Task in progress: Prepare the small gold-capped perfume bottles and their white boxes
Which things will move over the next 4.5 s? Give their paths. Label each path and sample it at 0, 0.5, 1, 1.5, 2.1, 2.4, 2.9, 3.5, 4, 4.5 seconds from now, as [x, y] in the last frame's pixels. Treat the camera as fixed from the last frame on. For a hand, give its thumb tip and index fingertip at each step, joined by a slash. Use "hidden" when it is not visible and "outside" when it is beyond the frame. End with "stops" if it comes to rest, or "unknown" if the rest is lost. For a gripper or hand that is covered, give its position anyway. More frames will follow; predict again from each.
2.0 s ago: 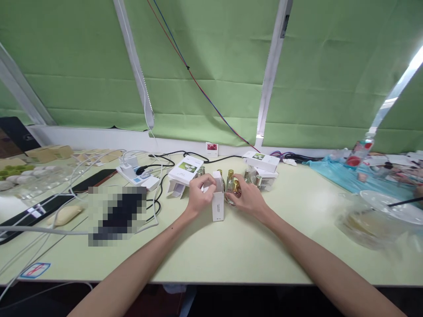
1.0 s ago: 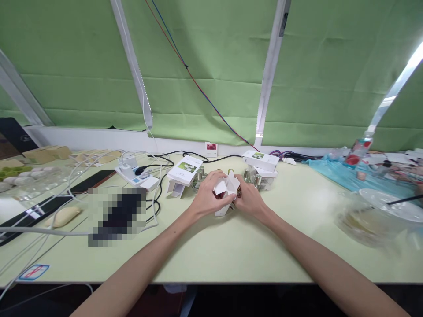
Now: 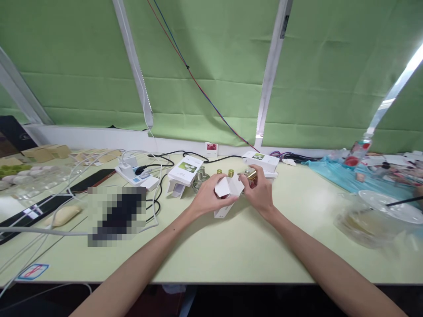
round gold-capped glass perfume bottle: [249, 178] [251, 176] [244, 180] [241, 184] [238, 187] [236, 188] [235, 190] [235, 192] stops
left hand: [235, 197]/[228, 178] [239, 204]/[233, 184] [236, 203]/[230, 187] [236, 202]/[228, 187] [235, 206]/[228, 191] [234, 206]/[226, 191] stops
right hand: [244, 176]/[248, 168] [254, 171]/[262, 163] [247, 175]/[254, 168] [243, 177]/[249, 172] [239, 180]/[243, 175] [237, 182]/[241, 177] [237, 183]/[240, 180] [236, 184]/[239, 184] [236, 183]/[237, 188] [234, 183]/[236, 190]

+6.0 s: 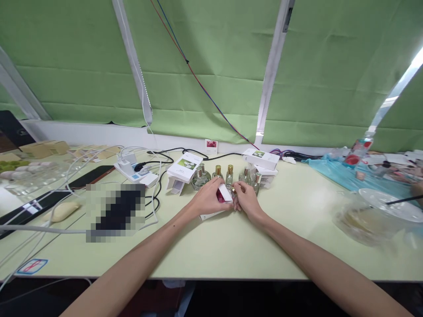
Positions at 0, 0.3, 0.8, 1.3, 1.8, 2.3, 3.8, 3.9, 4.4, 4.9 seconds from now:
right hand: [233, 183]/[231, 189] [231, 183]/[230, 189] [229, 186]/[227, 190] [232, 183]/[231, 187] [231, 184]/[231, 188] [230, 184]/[231, 188] [229, 188]/[227, 187] [230, 188]/[227, 187] [229, 190]/[226, 188] [228, 192]/[225, 188]

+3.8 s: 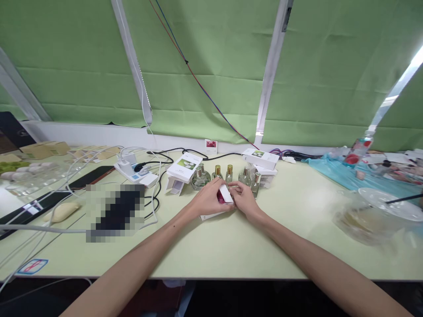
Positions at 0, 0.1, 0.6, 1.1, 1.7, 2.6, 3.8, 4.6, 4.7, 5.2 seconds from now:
left hand: [232, 206]/[227, 191] [232, 206]/[227, 191] [232, 206]/[227, 192] [231, 205]/[227, 192] [234, 205]/[229, 188] [233, 196]/[224, 178] [215, 179]/[218, 180] [218, 180]/[221, 181] [219, 180]/[222, 183] [219, 184]/[226, 182]
right hand: [229, 188]/[227, 187] [229, 188]/[227, 187] [229, 190]/[226, 188] [228, 192]/[225, 188] [232, 184]/[230, 184] [236, 179]/[233, 172] [227, 185]/[224, 174] stops

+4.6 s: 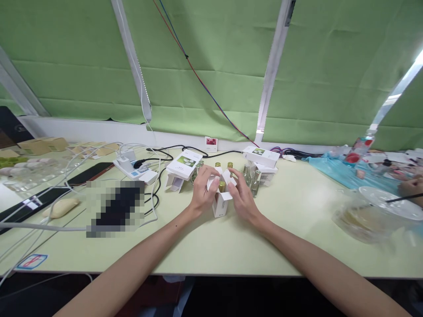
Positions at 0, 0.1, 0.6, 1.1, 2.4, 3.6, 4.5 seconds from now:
right hand: [229, 183]/[227, 170] [229, 183]/[228, 170] [229, 183]/[225, 169] [226, 185]/[219, 173] [220, 192]/[217, 175] [222, 190]/[227, 166] [224, 187]/[221, 179]

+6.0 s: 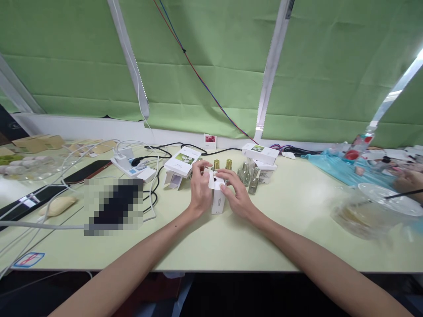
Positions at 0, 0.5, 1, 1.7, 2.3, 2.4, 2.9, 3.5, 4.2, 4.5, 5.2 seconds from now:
left hand: [206, 171]/[208, 166] [212, 172]/[214, 160] [211, 172]/[220, 163] [213, 173]/[219, 166] [211, 172]/[218, 171] [211, 172]/[218, 172] [212, 171]/[218, 174] [207, 168]/[204, 171] [207, 164]/[212, 173] stops
right hand: [221, 185]/[214, 177] [220, 185]/[216, 176] [217, 187]/[215, 175] [217, 187]/[220, 170] [223, 182]/[227, 170] [226, 180]/[229, 171] [230, 176]/[227, 176] [231, 176]/[229, 179] [235, 175]/[229, 181] stops

